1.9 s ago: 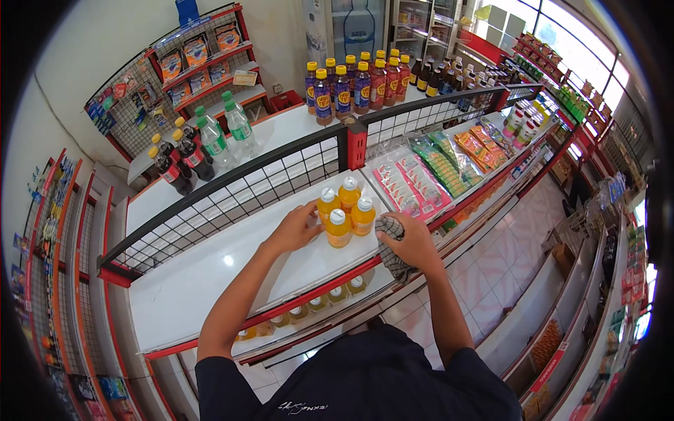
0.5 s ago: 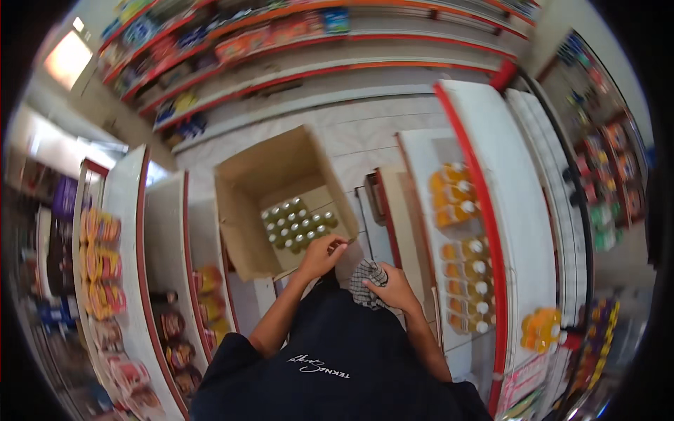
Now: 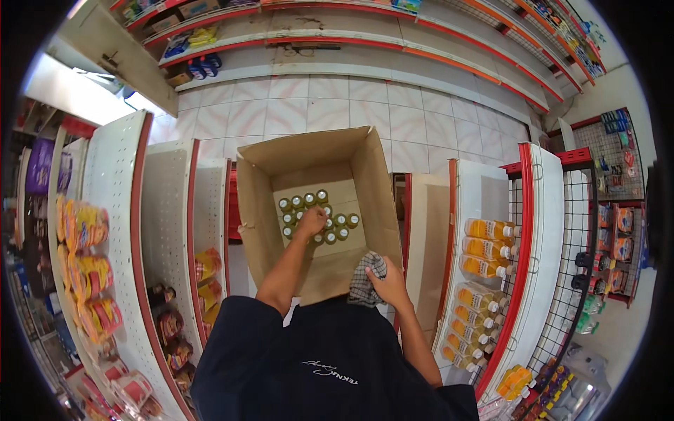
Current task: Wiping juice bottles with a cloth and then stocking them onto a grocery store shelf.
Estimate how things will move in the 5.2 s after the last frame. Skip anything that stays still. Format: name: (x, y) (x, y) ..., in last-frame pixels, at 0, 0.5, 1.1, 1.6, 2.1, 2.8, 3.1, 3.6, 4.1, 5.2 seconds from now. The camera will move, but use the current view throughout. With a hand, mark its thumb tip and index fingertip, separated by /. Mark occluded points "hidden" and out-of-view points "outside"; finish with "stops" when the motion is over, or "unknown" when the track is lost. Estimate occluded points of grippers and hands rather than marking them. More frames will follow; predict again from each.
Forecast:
gray checkered cloth: (365, 280) (372, 281) (381, 276) (439, 303) (465, 386) outside outside outside outside outside
yellow juice bottle with white cap: hidden (345, 224) (351, 223) (428, 292) (470, 369) (427, 415) outside outside outside outside
left hand: (327, 216)/(324, 213) (355, 229)/(355, 224) (350, 220)/(349, 212) (432, 292)/(432, 282) (458, 376)/(479, 361) (425, 401)/(426, 400) outside/(407, 420) outside outside outside
right hand: (368, 269)/(376, 260) (376, 273)/(383, 267) (391, 266)/(391, 258) (428, 306)/(453, 291) (456, 378)/(481, 386) outside outside outside outside outside

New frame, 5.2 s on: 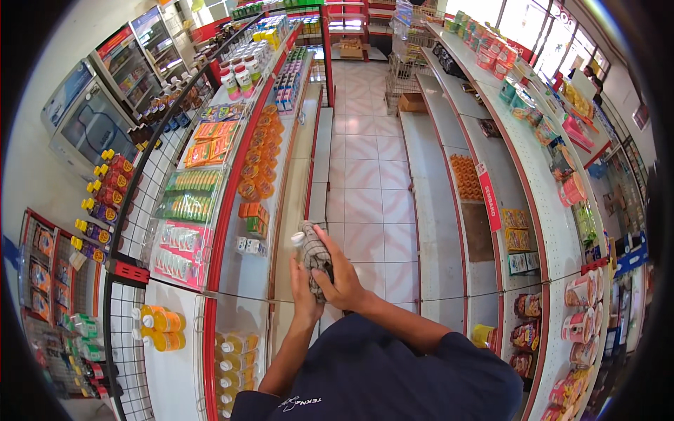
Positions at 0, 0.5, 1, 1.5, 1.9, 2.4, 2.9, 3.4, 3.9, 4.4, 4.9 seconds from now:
gray checkered cloth: (317, 258) (313, 259) (310, 276) (299, 294) (310, 310) (295, 281) (312, 269) (318, 274) (301, 298) (285, 295) (275, 313)
yellow juice bottle with white cap: (304, 256) (305, 259) (295, 267) (296, 305) (314, 332) (278, 279) (288, 267) (316, 299) (283, 284) (267, 306) (246, 329)
left hand: (292, 263)/(301, 248) (293, 267)/(301, 252) (291, 280)/(296, 267) (292, 309)/(287, 290) (310, 324)/(313, 318) (272, 290)/(280, 273) (277, 273)/(286, 254) (298, 286)/(310, 278) (281, 295)/(285, 280) (273, 312)/(260, 298) (247, 338)/(235, 324)
right hand: (315, 271)/(317, 235) (315, 274)/(313, 241) (312, 285)/(304, 252) (303, 304)/(294, 270) (295, 305)/(288, 291) (310, 307)/(292, 282) (322, 297)/(308, 269) (310, 268)/(303, 252) (301, 295)/(283, 269) (291, 307)/(271, 280) (287, 321)/(265, 298)

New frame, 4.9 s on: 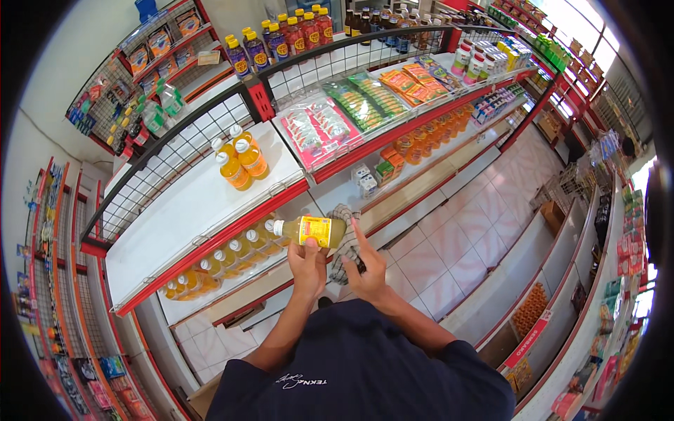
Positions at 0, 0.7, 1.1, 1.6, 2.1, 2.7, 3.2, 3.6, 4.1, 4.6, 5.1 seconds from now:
gray checkered cloth: (345, 244) (348, 236) (367, 254) (351, 239) (320, 252) (240, 215) (225, 182) (228, 177) (210, 180) (285, 280) (276, 334)
yellow juice bottle with white cap: (311, 230) (321, 235) (333, 234) (331, 229) (310, 276) (206, 230) (195, 198) (204, 197) stops
left hand: (305, 237)/(305, 218) (330, 249)/(315, 221) (321, 239)/(323, 220) (316, 241)/(329, 226) (314, 270)/(303, 242) (243, 235)/(217, 210) (217, 209)/(204, 184) (223, 206)/(209, 185) (225, 205)/(208, 179) (218, 277)/(213, 273) (260, 370)/(258, 369)
right hand: (346, 259)/(354, 227) (355, 255)/(342, 227) (366, 259)/(359, 235) (351, 269)/(342, 245) (311, 242)/(308, 229) (213, 213)/(220, 194) (200, 191)/(196, 184) (211, 186)/(199, 184) (202, 184)/(192, 165) (268, 290)/(261, 281) (259, 335)/(258, 331)

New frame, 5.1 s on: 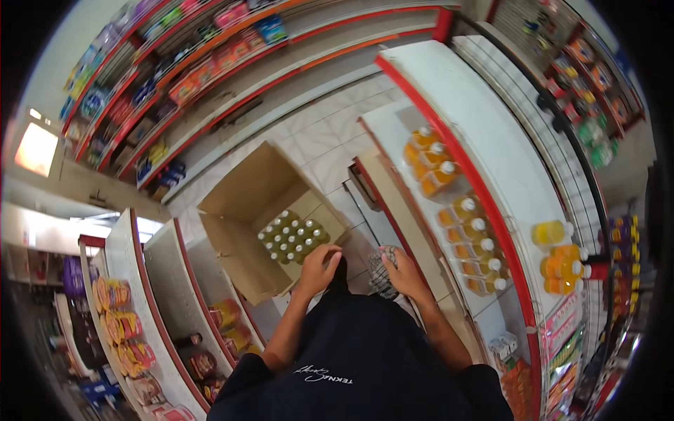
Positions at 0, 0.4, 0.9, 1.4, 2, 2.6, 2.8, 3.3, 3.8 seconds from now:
gray checkered cloth: (383, 274) (326, 255) (329, 254) (328, 252) (353, 238) (412, 266) (445, 287) (492, 316) (488, 315)
yellow juice bottle with white cap: hidden hidden (320, 254) (317, 250) (312, 234) (385, 287) (415, 301) (468, 322) (484, 296)
left hand: (338, 254)/(338, 249) (303, 235)/(301, 231) (326, 249)/(325, 241) (322, 244)/(323, 237) (306, 218)/(315, 218) (397, 255)/(395, 261) (416, 303)/(423, 285) (457, 339)/(468, 310) (475, 288)/(486, 282)
right hand: (384, 256)/(383, 250) (330, 246)/(333, 236) (331, 255)/(336, 246) (330, 253)/(334, 245) (377, 231)/(369, 224) (405, 276)/(412, 253) (440, 291)/(445, 282) (483, 329)/(504, 315) (477, 315)/(508, 301)

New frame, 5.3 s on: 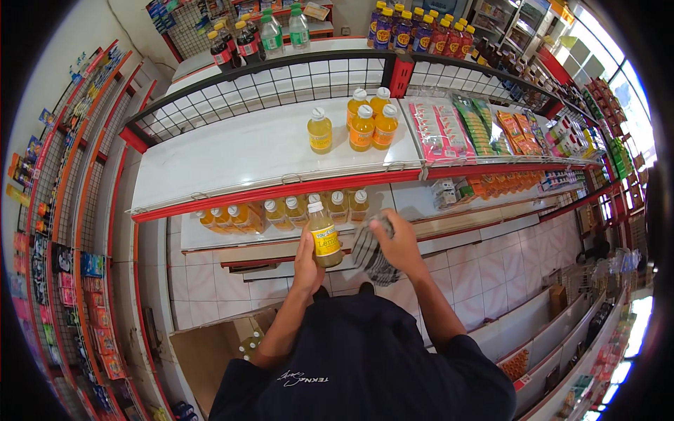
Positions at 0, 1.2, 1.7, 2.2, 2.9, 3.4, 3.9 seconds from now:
gray checkered cloth: (375, 253) (360, 242) (354, 245) (353, 247) (362, 249) (357, 245) (352, 246)
yellow juice bottle with white cap: (324, 237) (345, 220) (342, 217) (340, 216) (349, 220) (345, 219) (340, 218)
left hand: (303, 232)/(321, 222) (333, 230)/(337, 216) (330, 230)/(343, 222) (329, 227)/(336, 214) (340, 231)/(343, 217) (329, 223)/(339, 209) (333, 228)/(339, 212)
right hand: (368, 228)/(375, 214) (352, 251)/(359, 221) (347, 261)/(361, 231) (348, 262)/(360, 231) (356, 256)/(364, 229) (352, 253)/(366, 222) (349, 255)/(361, 222)

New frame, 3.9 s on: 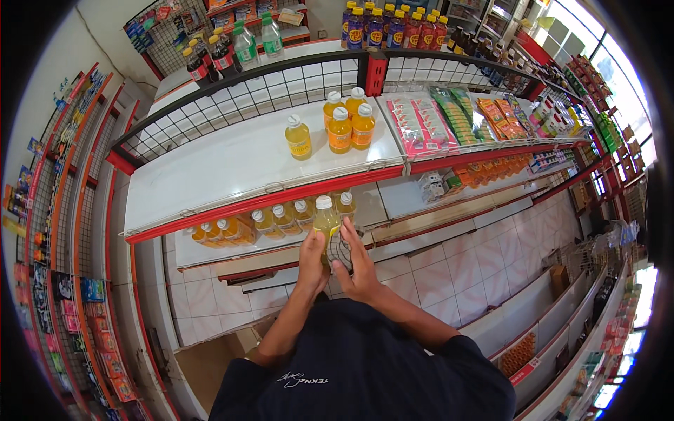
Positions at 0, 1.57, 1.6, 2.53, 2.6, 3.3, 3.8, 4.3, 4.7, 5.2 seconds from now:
gray checkered cloth: (340, 248) (359, 251) (361, 252) (366, 237) (365, 231) (341, 204) (271, 105) (289, 95) (296, 107) (330, 82)
yellow juice bottle with white cap: (326, 221) (321, 229) (321, 231) (343, 225) (345, 226) (336, 244) (257, 133) (290, 115) (298, 122) (295, 119)
left hand: (321, 232)/(326, 215) (315, 238)/(320, 211) (313, 238)/(319, 211) (348, 245)/(342, 218) (349, 245)/(342, 219) (352, 255)/(330, 226) (269, 155)/(257, 119) (290, 126)/(297, 107) (294, 137)/(304, 118) (268, 134)/(269, 106)
right hand: (339, 257)/(347, 224) (359, 249)/(372, 237) (359, 249)/(371, 237) (363, 249)/(363, 224) (364, 246)/(363, 217) (331, 209)/(325, 189) (261, 126)/(251, 105) (292, 106)/(288, 93) (301, 120)/(294, 104) (324, 104)/(323, 78)

